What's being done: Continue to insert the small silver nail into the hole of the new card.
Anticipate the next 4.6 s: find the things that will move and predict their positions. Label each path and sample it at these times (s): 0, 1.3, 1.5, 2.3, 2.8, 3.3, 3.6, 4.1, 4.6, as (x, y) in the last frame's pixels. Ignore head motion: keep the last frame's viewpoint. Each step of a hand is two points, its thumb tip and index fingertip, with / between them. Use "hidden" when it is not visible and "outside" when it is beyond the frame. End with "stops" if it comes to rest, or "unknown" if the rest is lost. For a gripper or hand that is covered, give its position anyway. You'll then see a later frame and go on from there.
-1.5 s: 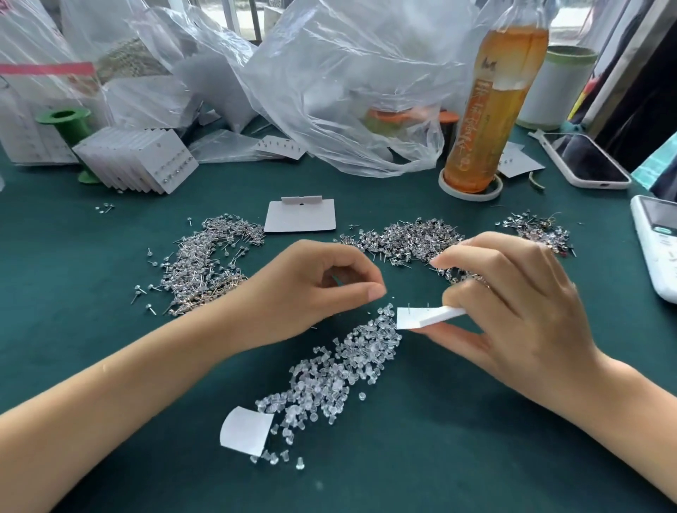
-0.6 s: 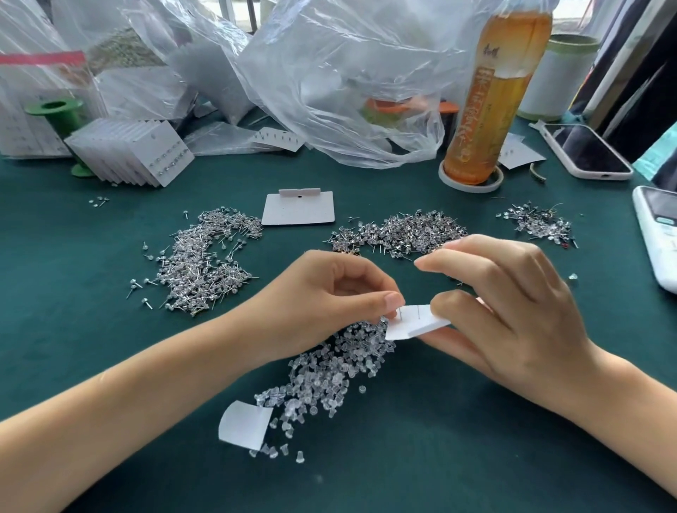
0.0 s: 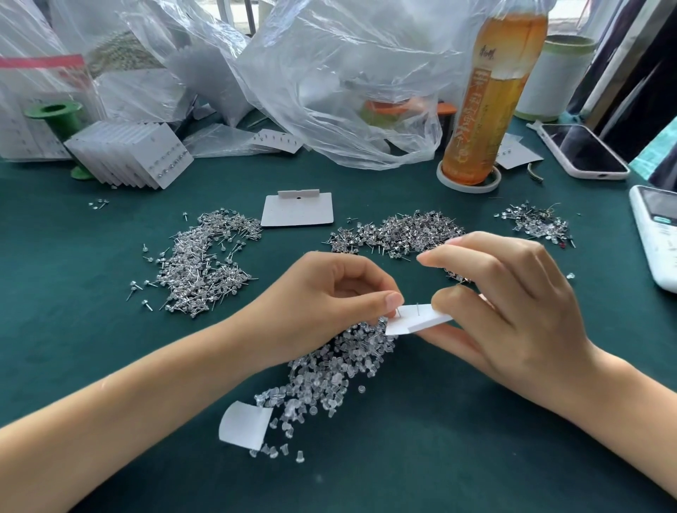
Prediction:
white earring display card: (416, 318) (420, 315) (420, 314) (420, 313) (421, 314) (419, 316) (418, 317) (416, 321) (443, 281)
left hand: (401, 302)/(402, 308) (408, 295)/(407, 301) (406, 293)/(407, 301) (406, 293)/(406, 299) (408, 293)/(408, 301) (405, 295)/(406, 303) (404, 296)/(406, 305) (405, 302)/(407, 308) (418, 317)/(417, 313)
right hand: (405, 299)/(450, 295) (409, 294)/(453, 293) (410, 293)/(456, 292) (408, 294)/(453, 291) (412, 293)/(455, 293) (412, 293)/(453, 295) (410, 294)/(452, 298) (409, 297)/(447, 299) (456, 271)/(464, 295)

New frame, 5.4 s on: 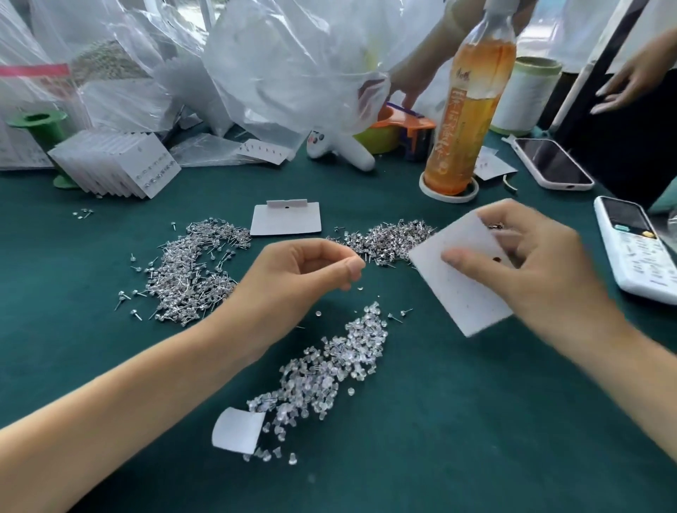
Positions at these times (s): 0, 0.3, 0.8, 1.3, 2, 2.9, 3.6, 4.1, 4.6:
white earring display card: (465, 275) (456, 362) (451, 360) (451, 360) (450, 359) (428, 312) (424, 325) (421, 322) (421, 313)
small silver stud: hidden hidden hidden hidden (423, 271) (418, 277) (387, 304) (388, 303) (383, 299)
left hand: (366, 263)/(365, 268) (359, 283)/(358, 287) (329, 293)/(345, 290) (432, 390)/(420, 324) (437, 392)/(410, 318) (415, 349)/(399, 259) (428, 373)/(418, 243) (424, 368)/(415, 241) (419, 359)/(410, 235)
right hand: (433, 256)/(454, 243) (416, 352)/(405, 324) (405, 312)/(397, 311) (403, 315)/(400, 318) (436, 281)/(423, 270) (422, 285)/(416, 281) (383, 309)/(388, 304) (387, 309)/(390, 304) (386, 305)/(380, 300)

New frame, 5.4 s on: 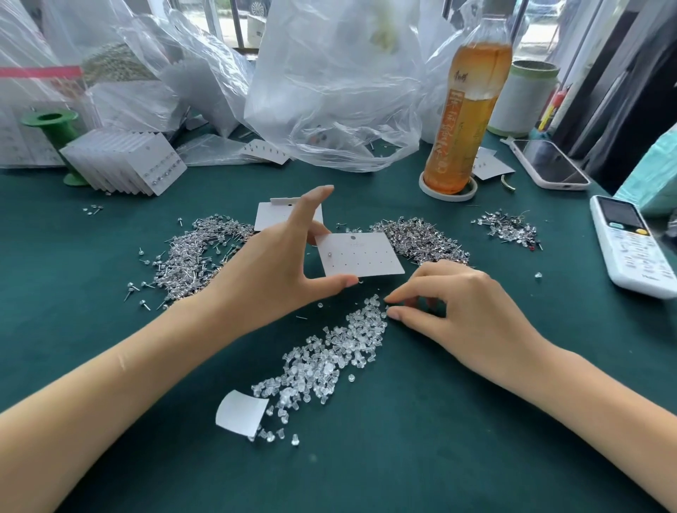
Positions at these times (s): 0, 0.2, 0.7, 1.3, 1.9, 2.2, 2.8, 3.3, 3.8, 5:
white earring display card: (359, 255) (360, 257) (413, 301) (413, 304) (429, 315) (428, 316) (429, 287) (402, 314) (395, 323) (389, 332)
small silver stud: (329, 255) (332, 256) (376, 293) (382, 298) (390, 303) (389, 304) (388, 307) (388, 308) (382, 315) hidden
small silver stud: (386, 307) (382, 306) (406, 258) (397, 288) (407, 304) (406, 305) (405, 306) (404, 306) (399, 315) hidden
left hand: (360, 285)/(332, 184) (361, 290)/(338, 186) (405, 335)/(396, 215) (414, 341)/(406, 217) (421, 350)/(418, 218) (414, 354)/(420, 233) (327, 265)/(332, 263) (342, 290)/(348, 289) (375, 316)/(382, 305) (378, 328)/(384, 319)
right hand: (388, 312)/(385, 306) (386, 311)/(383, 310) (404, 264)/(406, 260) (394, 286)/(395, 284) (400, 287)/(384, 259) (393, 307)/(384, 290) (398, 283)/(440, 284) (397, 293)/(429, 299) (394, 299)/(424, 307) (393, 304)/(422, 315)

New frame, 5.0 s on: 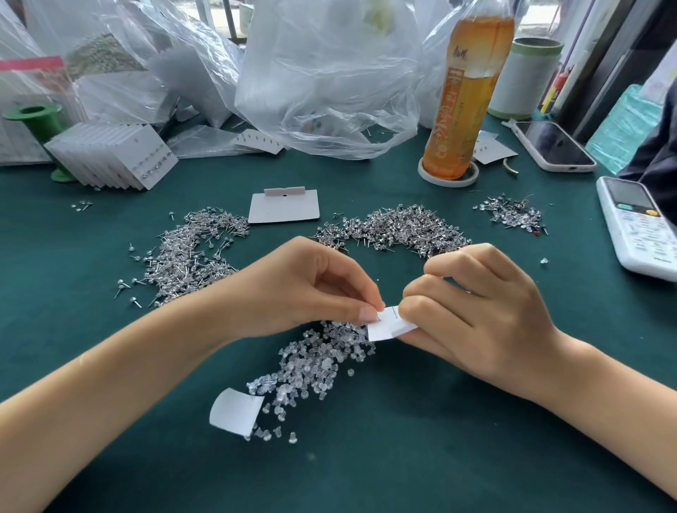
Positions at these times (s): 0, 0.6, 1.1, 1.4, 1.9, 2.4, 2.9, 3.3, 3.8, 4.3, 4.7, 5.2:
white earring display card: (389, 325) (389, 322) (391, 324) (390, 327) (393, 329) (395, 327) (396, 320) (396, 324) (413, 301) (447, 302) (438, 296) (444, 262)
small silver stud: hidden (381, 312) hidden hidden hidden hidden hidden hidden (395, 292) (396, 280) (398, 269) (403, 257)
small silver stud: hidden (398, 311) hidden hidden hidden hidden hidden hidden (410, 291) (412, 284) (413, 278) hidden
left hand: (378, 321)/(384, 311) (379, 310)/(383, 295) (382, 315)/(386, 299) (387, 315)/(391, 301) (389, 320)/(394, 305) (389, 321)/(394, 306) (386, 311)/(390, 298) (389, 318)/(394, 303) (375, 280)/(388, 271) (403, 298)/(408, 314) (393, 292)/(395, 306) (360, 256)/(363, 263)
right hand: (392, 295)/(423, 306) (391, 295)/(424, 306) (393, 300)/(425, 310) (397, 305)/(424, 315) (396, 306)/(425, 316) (402, 302)/(428, 317) (398, 294)/(429, 310) (398, 298)/(428, 312) (394, 283)/(434, 290) (404, 273)/(449, 291) (395, 290)/(398, 288) (443, 241)/(429, 237)

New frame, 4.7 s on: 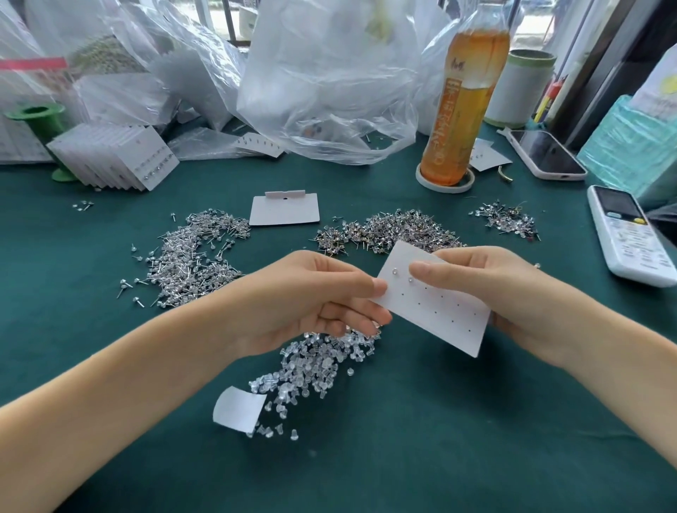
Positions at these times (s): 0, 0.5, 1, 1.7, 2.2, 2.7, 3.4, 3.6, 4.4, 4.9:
white earring display card: (435, 299) (440, 266) (431, 272) (387, 312) (377, 328) (374, 331) (374, 337) (375, 341) (417, 281) (396, 268)
small silver stud: (396, 273) (401, 261) (406, 249) (374, 303) hidden hidden hidden hidden hidden (356, 262)
small silver stud: (410, 281) hidden hidden hidden (382, 311) hidden hidden hidden hidden (371, 265)
left hand: (391, 294)/(393, 308) (359, 260)/(361, 266) (364, 294)/(368, 291) (370, 271)/(370, 275) (382, 302)/(381, 306) (381, 307)/(381, 310) (383, 318)/(383, 321) (382, 324)/(382, 327) (378, 295)/(385, 289) (396, 297)/(372, 196)
right hand: (393, 293)/(395, 291) (440, 246)/(426, 242) (417, 256)/(420, 254) (412, 285)/(405, 299) (400, 298)/(396, 308) (394, 301)/(389, 307) (402, 301)/(386, 316) (405, 303)/(386, 320) (391, 281)/(400, 268) (413, 261)/(415, 251)

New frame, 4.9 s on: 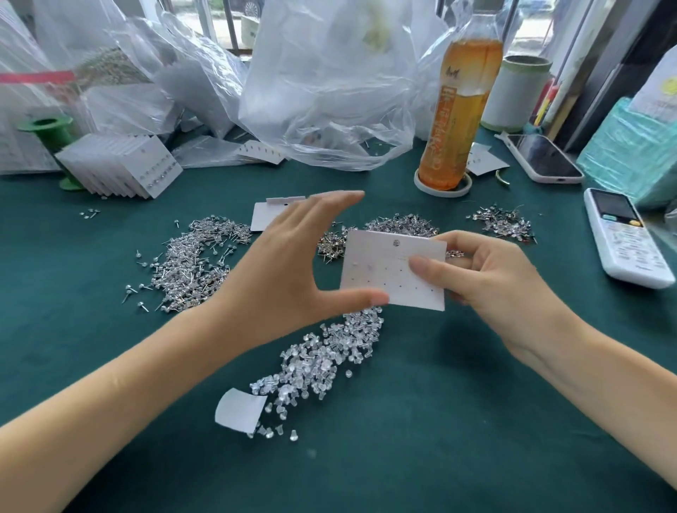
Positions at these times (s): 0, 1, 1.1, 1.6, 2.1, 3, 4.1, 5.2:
white earring display card: (394, 270) (309, 257) (309, 259) (301, 254) (195, 235) (200, 244) (216, 269) (201, 246)
small silver stud: (354, 264) (275, 260) (274, 261) (267, 257) (158, 245) (168, 253) (188, 267) (166, 250)
small silver stud: (369, 268) (288, 258) (287, 259) (281, 255) (171, 240) (183, 248) (202, 265) (181, 246)
small silver stud: hidden hidden hidden hidden hidden (216, 246) (220, 260) (195, 243)
left hand: (392, 299)/(369, 200) (319, 286)/(304, 218) (318, 288)/(304, 218) (312, 285)/(299, 215) (209, 261)/(182, 192) (216, 272)/(191, 206) (235, 297)/(215, 198) (220, 266)/(180, 183)
right hand: (410, 263)/(412, 254) (370, 248)/(382, 248) (371, 247)/(379, 249) (380, 249)/(387, 242) (230, 284)/(234, 263) (218, 244)/(214, 250) (209, 253)/(231, 236) (246, 293)/(254, 285)

